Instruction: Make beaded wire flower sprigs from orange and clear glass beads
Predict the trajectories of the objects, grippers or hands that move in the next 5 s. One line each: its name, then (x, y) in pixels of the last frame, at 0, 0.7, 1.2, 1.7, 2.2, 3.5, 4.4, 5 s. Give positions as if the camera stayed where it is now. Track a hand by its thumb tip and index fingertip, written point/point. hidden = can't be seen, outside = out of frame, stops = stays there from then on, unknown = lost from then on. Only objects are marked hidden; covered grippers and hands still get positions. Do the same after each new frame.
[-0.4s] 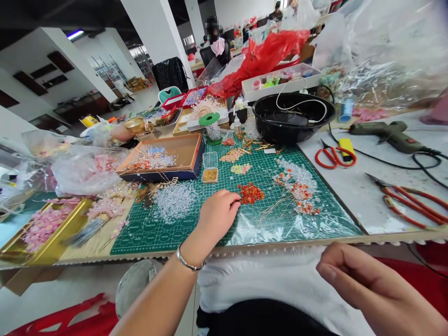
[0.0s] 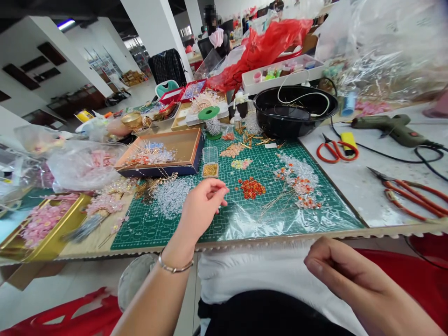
thin craft wire: hidden (294, 290) (290, 309) (292, 311) (292, 312) (282, 311) (279, 290) (279, 290)
orange glass bead: hidden (270, 269) (271, 281) (272, 285) (272, 286) (273, 301) hidden hidden
left hand: (227, 193)/(230, 193) (275, 273)/(270, 265) (277, 288)/(271, 278) (279, 293)/(271, 280) (277, 293)/(270, 281) (282, 327)/(270, 280) (264, 290)/(261, 255) (263, 307)/(270, 269)
right hand: (307, 259)/(315, 281) (305, 301)/(306, 330) (304, 325)/outside (304, 324)/outside (304, 326)/outside (291, 317)/(287, 334) (292, 297)/(299, 314) (290, 296)/(294, 315)

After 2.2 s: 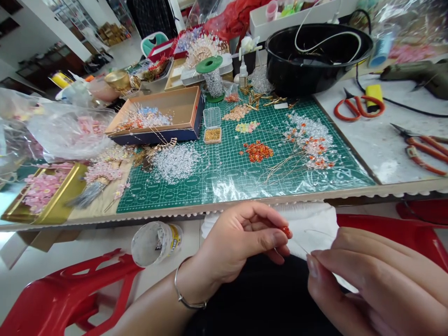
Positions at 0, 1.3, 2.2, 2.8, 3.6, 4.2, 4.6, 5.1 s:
thin craft wire: (307, 252) (296, 252) (294, 234) (294, 234) (291, 243) (273, 222) (276, 225) (290, 237)
orange glass bead: (286, 231) (287, 243) hidden hidden hidden hidden hidden hidden
left hand: (293, 236)/(283, 228) (299, 263)/(284, 226) (279, 234)/(274, 205) (277, 248)/(286, 215) (279, 243)/(289, 234) (223, 214)/(231, 219) (227, 222)/(233, 226) (282, 247)/(285, 251)
right hand: (319, 262)/(321, 290) (305, 256)/(302, 269) (307, 240)/(314, 254) (306, 239)/(309, 254) (298, 243)/(303, 261) (310, 225)/(323, 248) (317, 220)/(330, 243) (291, 243)/(307, 258)

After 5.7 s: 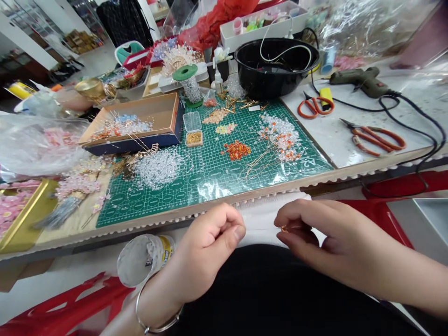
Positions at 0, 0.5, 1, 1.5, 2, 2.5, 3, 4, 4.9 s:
thin craft wire: (265, 231) (258, 215) (256, 214) (256, 218) (246, 216) (258, 235) (275, 217) hidden (309, 151)
orange glass bead: (283, 228) (262, 217) (258, 215) (256, 221) hidden hidden hidden hidden hidden
left hand: (242, 225)/(238, 239) (231, 216)/(229, 229) (226, 214)/(226, 228) (225, 214)/(226, 228) (214, 208)/(216, 221) (226, 232)/(229, 243) (249, 212)/(255, 221) (260, 114)/(259, 123) (286, 137)/(281, 138)
right hand: (282, 232)/(284, 235) (288, 221)/(287, 224) (280, 208)/(293, 229) (293, 213)/(291, 221) (268, 218)/(281, 234) (282, 239)/(280, 241) (291, 219)/(303, 237) unknown

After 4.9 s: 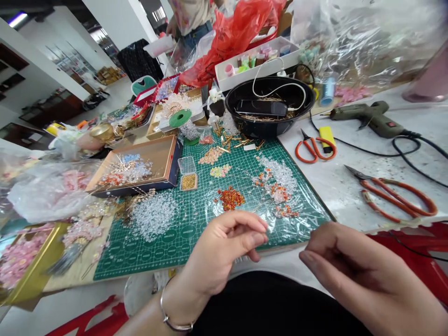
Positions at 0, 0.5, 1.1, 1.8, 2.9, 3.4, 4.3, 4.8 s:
thin craft wire: (295, 250) (282, 259) (280, 266) (284, 269) hidden hidden (282, 286) (283, 288)
clear glass bead: hidden (265, 249) (270, 255) (276, 263) hidden hidden hidden hidden
left hand: (266, 235)/(261, 232) (267, 248)/(260, 247) (274, 257)/(266, 257) (279, 257)/(273, 259) (259, 159)/(260, 164) (262, 151)/(264, 156) (272, 278)/(265, 267) (278, 286)/(268, 274)
right hand: (301, 251)/(313, 274) (289, 269)/(294, 287) (289, 274)/(295, 296) (297, 272)/(301, 300) (316, 277)/(299, 282) unknown

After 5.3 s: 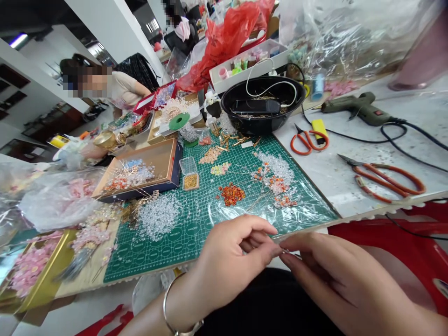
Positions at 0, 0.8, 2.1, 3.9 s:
thin craft wire: (286, 251) hidden (273, 274) (260, 299)
left hand: (282, 248)/(277, 234) (251, 143)/(255, 147) (268, 273)/(256, 248) (227, 297)/(234, 285)
right hand: (289, 254)/(281, 257) (304, 238)/(304, 252) (286, 281)/(290, 298) (280, 303)/(278, 323)

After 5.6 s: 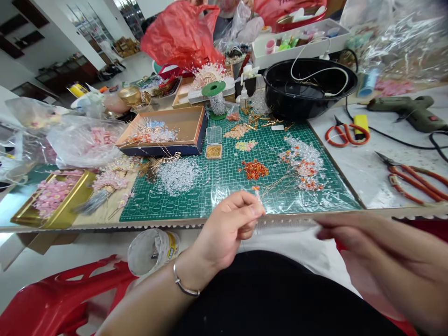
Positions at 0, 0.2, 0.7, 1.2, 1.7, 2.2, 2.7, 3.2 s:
thin craft wire: (270, 209) (281, 217) (303, 237) (321, 227) (324, 228) (323, 203) (317, 207) (321, 211)
orange glass bead: (255, 189) (277, 207) (300, 241) (320, 226) (321, 220) (323, 212) (316, 212) hidden
clear glass bead: hidden hidden hidden hidden hidden (314, 188) (308, 197) (310, 207)
left hand: (264, 208)/(257, 215) (289, 227)/(275, 233) (277, 203)/(276, 208) (288, 134)/(289, 140) (287, 132)/(293, 132) (318, 186)/(308, 172) (311, 195)/(297, 177) (318, 214)/(295, 185)

